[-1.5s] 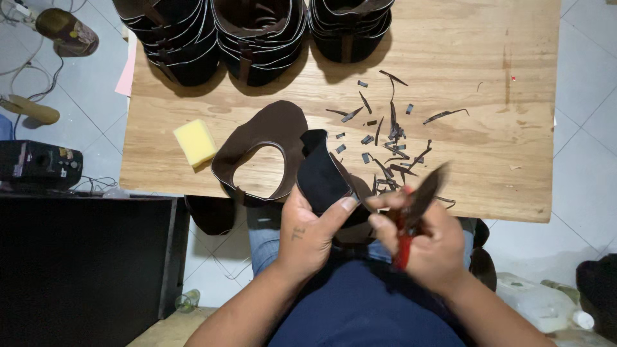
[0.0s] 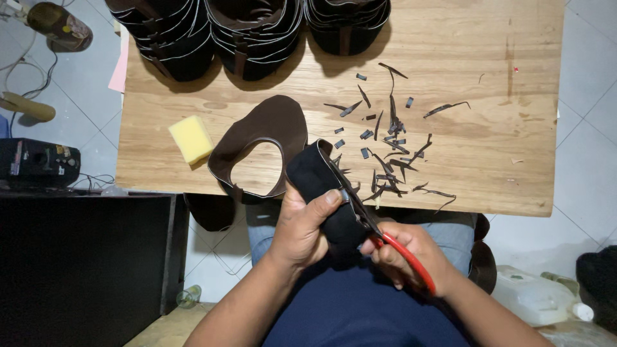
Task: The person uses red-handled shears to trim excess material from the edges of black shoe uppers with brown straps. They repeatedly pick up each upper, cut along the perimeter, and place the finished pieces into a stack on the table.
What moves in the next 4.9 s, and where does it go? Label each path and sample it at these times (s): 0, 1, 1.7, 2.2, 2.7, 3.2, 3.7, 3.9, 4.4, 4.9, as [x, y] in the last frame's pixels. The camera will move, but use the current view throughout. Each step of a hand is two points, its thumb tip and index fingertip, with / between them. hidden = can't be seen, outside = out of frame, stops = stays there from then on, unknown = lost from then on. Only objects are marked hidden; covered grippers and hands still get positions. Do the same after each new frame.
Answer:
red-handled shears: [378, 231] [380, 220] [388, 221] [486, 83] [349, 1] [291, 183] [382, 192] [378, 222] [377, 238] [375, 240]
black shoe upper with brown strap: [328, 195] [329, 188] [321, 176] [395, 46] outside outside stops
black shoe upper with brown strap and lining: [262, 138] [262, 138] [262, 138] [262, 138] [265, 141] [286, 143] [281, 176] [291, 182] [294, 180] [302, 177]
left hand: [338, 195]/[324, 159] [347, 201]/[333, 159] [334, 189]/[328, 153] [322, 195]/[305, 170] [260, 191]/[227, 187] [268, 190]/[242, 178] [310, 211]/[297, 170] [315, 203]/[297, 162] [321, 194]/[300, 158] [329, 202]/[316, 165]
right hand: [381, 251]/[368, 253] [375, 240]/[370, 237] [378, 244]/[380, 233] [427, 111]/[457, 92] [366, 29]/outside [305, 196]/[304, 175] [371, 223]/[360, 190] [378, 246]/[364, 232] [381, 256]/[366, 253] [378, 258]/[367, 256]

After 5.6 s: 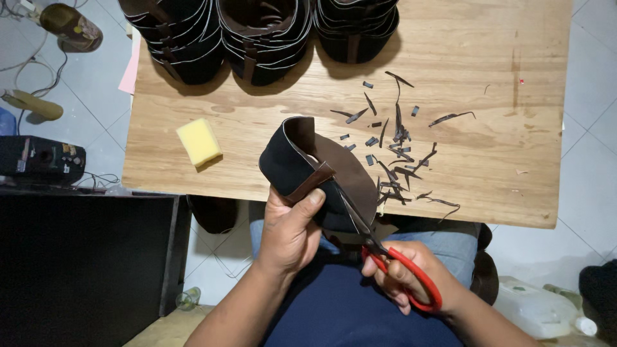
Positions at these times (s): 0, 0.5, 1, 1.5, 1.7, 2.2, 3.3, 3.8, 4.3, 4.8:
red-handled shears: [376, 247] [393, 217] [419, 201] [378, 226] [388, 227] [380, 241] [377, 241] [381, 233] [382, 240] [405, 223]
black shoe upper with brown strap and lining: [313, 173] [308, 174] [328, 173] [323, 176] [307, 175] [322, 182] [327, 188] [327, 188] [314, 178] [319, 183]
left hand: [321, 195]/[309, 166] [310, 196]/[306, 161] [346, 212]/[348, 180] [343, 193]/[334, 165] [320, 187]/[310, 152] [333, 198]/[324, 166] [348, 212]/[331, 169] [349, 212]/[334, 170] [338, 199]/[322, 159] [338, 208]/[333, 165]
right hand: [393, 261]/[371, 272] [385, 240]/[380, 237] [372, 217]/[388, 199] [361, 249]/[362, 218] [380, 256]/[374, 232] [381, 264]/[371, 260] [369, 260]/[369, 252] [380, 251]/[372, 250] [376, 261]/[375, 244] [387, 247]/[386, 227]

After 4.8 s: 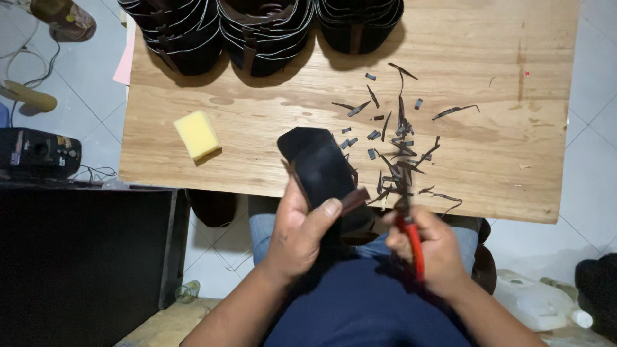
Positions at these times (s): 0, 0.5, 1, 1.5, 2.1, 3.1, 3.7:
red-handled shears: [407, 218] [523, 74] outside outside [368, 145] [355, 149] [365, 147]
black shoe upper with brown strap and lining: [323, 178] [420, 34] outside outside outside stops
left hand: [341, 204]/[335, 160] [341, 200]/[324, 162] [329, 206]/[309, 167] [331, 208]/[310, 168] [336, 145]/[327, 118] [370, 25]/outside [310, 238]/[307, 232]
right hand: [388, 242]/[387, 222] [438, 104]/[473, 83] outside outside [365, 156]/[380, 143] [356, 161]/[369, 149] [367, 160]/[379, 145]

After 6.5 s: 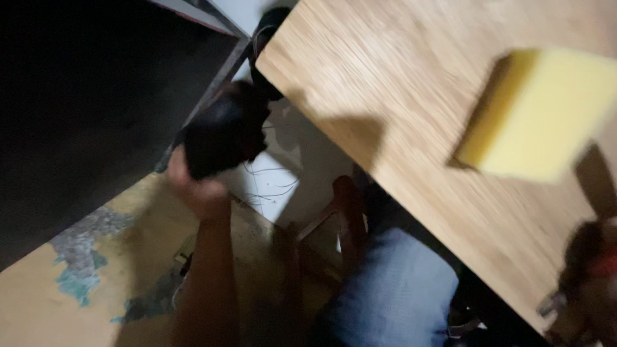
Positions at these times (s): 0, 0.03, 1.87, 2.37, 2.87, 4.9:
stack of nested shoe uppers: [226, 130] [216, 142] outside stops
stack of nested shoe uppers: hidden hidden [287, 44] [296, 45] [199, 150] outside
left hand: [206, 161]/[176, 136] [198, 172]/[165, 147] [288, 41]/[248, 35] [280, 31]/[269, 32] [166, 176]/[149, 154] [255, 85]/[244, 75]

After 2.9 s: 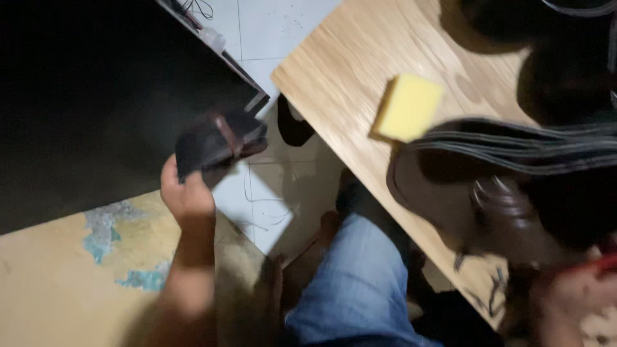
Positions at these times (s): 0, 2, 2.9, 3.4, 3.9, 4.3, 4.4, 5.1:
red-handled shears: [590, 265] hidden outside outside outside outside outside outside
stack of nested shoe uppers: [220, 143] [589, 117] stops
black shoe upper with brown strap: [295, 121] hidden outside outside [560, 310] [567, 319] [567, 320] [550, 312]
left hand: [190, 163]/[182, 145] [264, 120]/[257, 114] outside outside outside/[608, 306] outside outside outside/[597, 316]
right hand: [597, 252]/[613, 246] [571, 249]/[611, 246] outside outside outside outside outside outside

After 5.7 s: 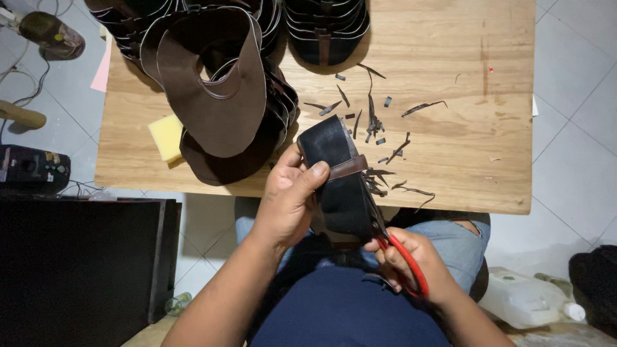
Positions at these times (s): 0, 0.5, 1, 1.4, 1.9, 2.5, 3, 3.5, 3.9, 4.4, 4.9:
red-handled shears: [384, 236] [446, 179] [403, 196] [388, 238] [380, 232] [377, 234] [380, 232] [388, 235] [391, 235] [488, 187] [431, 16]
black shoe upper with brown strap: [337, 178] [344, 155] [330, 159] [309, 153] [321, 174] [327, 178] [335, 184] [330, 173] [330, 174] [392, 150] outside
left hand: [324, 167]/[327, 141] [352, 198]/[348, 161] [355, 193]/[337, 162] [319, 167]/[319, 148] [338, 189]/[327, 154] [348, 200]/[329, 154] [358, 214]/[344, 165] [357, 191]/[343, 147] [356, 189]/[343, 151] [380, 226]/[368, 181] [218, 111]/[163, 109]
right hand: [388, 247]/[371, 251] [397, 206]/[409, 185] [370, 217]/[380, 196] [382, 262]/[385, 252] [380, 252]/[369, 247] [374, 252]/[368, 248] [375, 248]/[369, 244] [376, 258]/[375, 232] [381, 255]/[378, 245] [424, 198]/[446, 185] [428, 36]/[434, 2]

